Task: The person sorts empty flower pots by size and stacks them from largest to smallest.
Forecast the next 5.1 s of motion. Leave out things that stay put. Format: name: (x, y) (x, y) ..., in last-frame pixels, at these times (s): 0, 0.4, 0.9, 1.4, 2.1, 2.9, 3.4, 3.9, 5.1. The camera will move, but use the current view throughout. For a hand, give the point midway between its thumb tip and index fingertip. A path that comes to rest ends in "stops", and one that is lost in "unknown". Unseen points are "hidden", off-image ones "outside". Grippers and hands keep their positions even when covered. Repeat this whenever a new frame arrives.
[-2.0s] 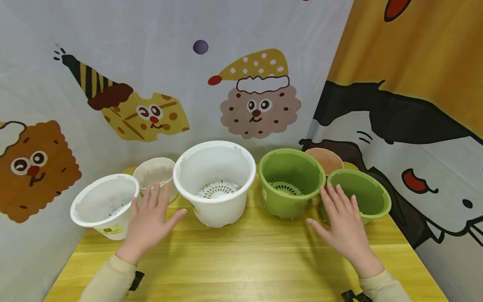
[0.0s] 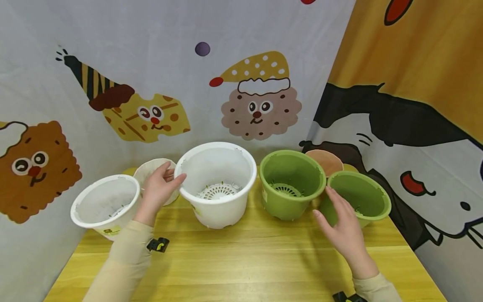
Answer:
right hand: (323, 200) (325, 200) (328, 194) (331, 178) (334, 166) (329, 161) (324, 161) (319, 161) (320, 170)

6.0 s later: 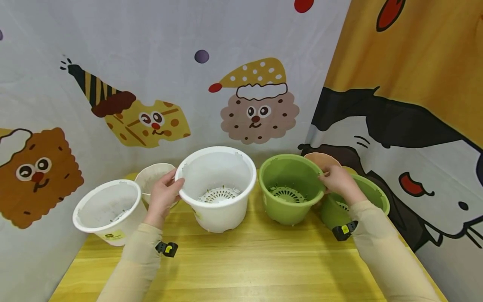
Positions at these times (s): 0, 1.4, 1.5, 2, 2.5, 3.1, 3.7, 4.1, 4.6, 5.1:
larger green plastic flower pot: (291, 189) (304, 171) (306, 169) (309, 159) (311, 150) (304, 139) (291, 131) (277, 129) (261, 130) (244, 139)
right hand: (321, 176) (342, 164) (343, 164) (349, 160) (353, 153) (347, 145) (333, 137) (320, 133) (303, 132) (285, 134)

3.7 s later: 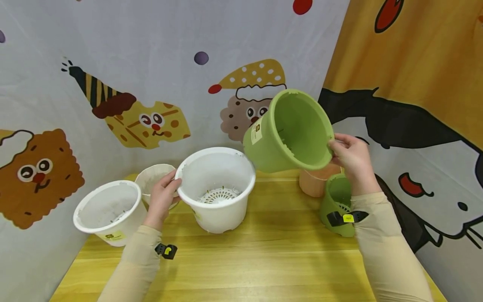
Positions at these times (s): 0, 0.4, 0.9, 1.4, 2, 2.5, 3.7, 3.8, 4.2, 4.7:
larger green plastic flower pot: (290, 132) (276, 129) (260, 131) (244, 140) (232, 148) (225, 163) (218, 172) (217, 173) (216, 175) (215, 176)
right hand: (332, 138) (319, 134) (302, 133) (284, 135) (270, 136) (260, 146) (249, 155) (249, 156) (247, 157) (246, 159)

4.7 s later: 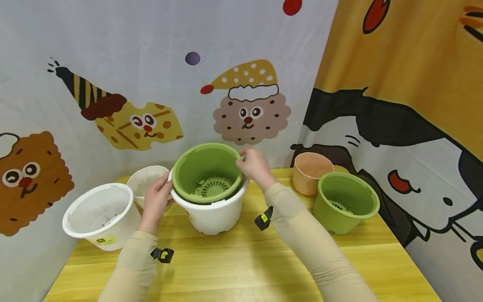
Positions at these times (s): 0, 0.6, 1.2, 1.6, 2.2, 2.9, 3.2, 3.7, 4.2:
right hand: (239, 159) (239, 158) (240, 158) (240, 158) (239, 163) (243, 163) (246, 161) (258, 163) (267, 166)

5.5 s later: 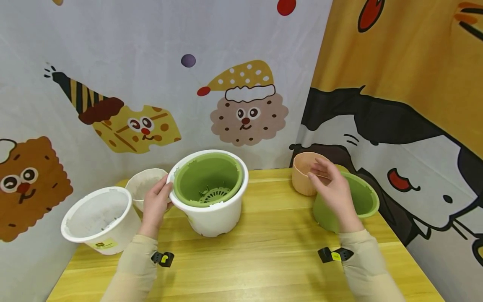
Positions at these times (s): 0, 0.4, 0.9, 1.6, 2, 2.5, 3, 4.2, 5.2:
right hand: (314, 166) (331, 167) (356, 170) (375, 175) (379, 182) (378, 188) (380, 192) (378, 199) (380, 204)

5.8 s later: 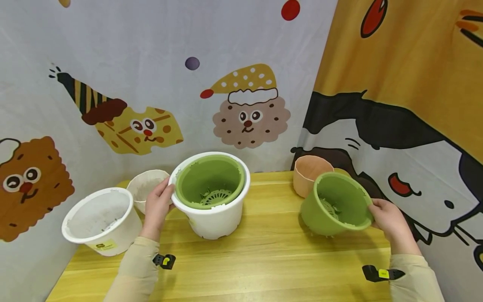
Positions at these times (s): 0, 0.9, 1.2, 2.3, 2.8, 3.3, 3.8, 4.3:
smaller green plastic flower pot: (337, 204) (322, 198) (317, 197) (302, 189) (298, 185) (296, 175) (296, 168) (296, 166)
right hand: (371, 204) (353, 197) (347, 194) (332, 185) (329, 179) (328, 171) (328, 163) (328, 161)

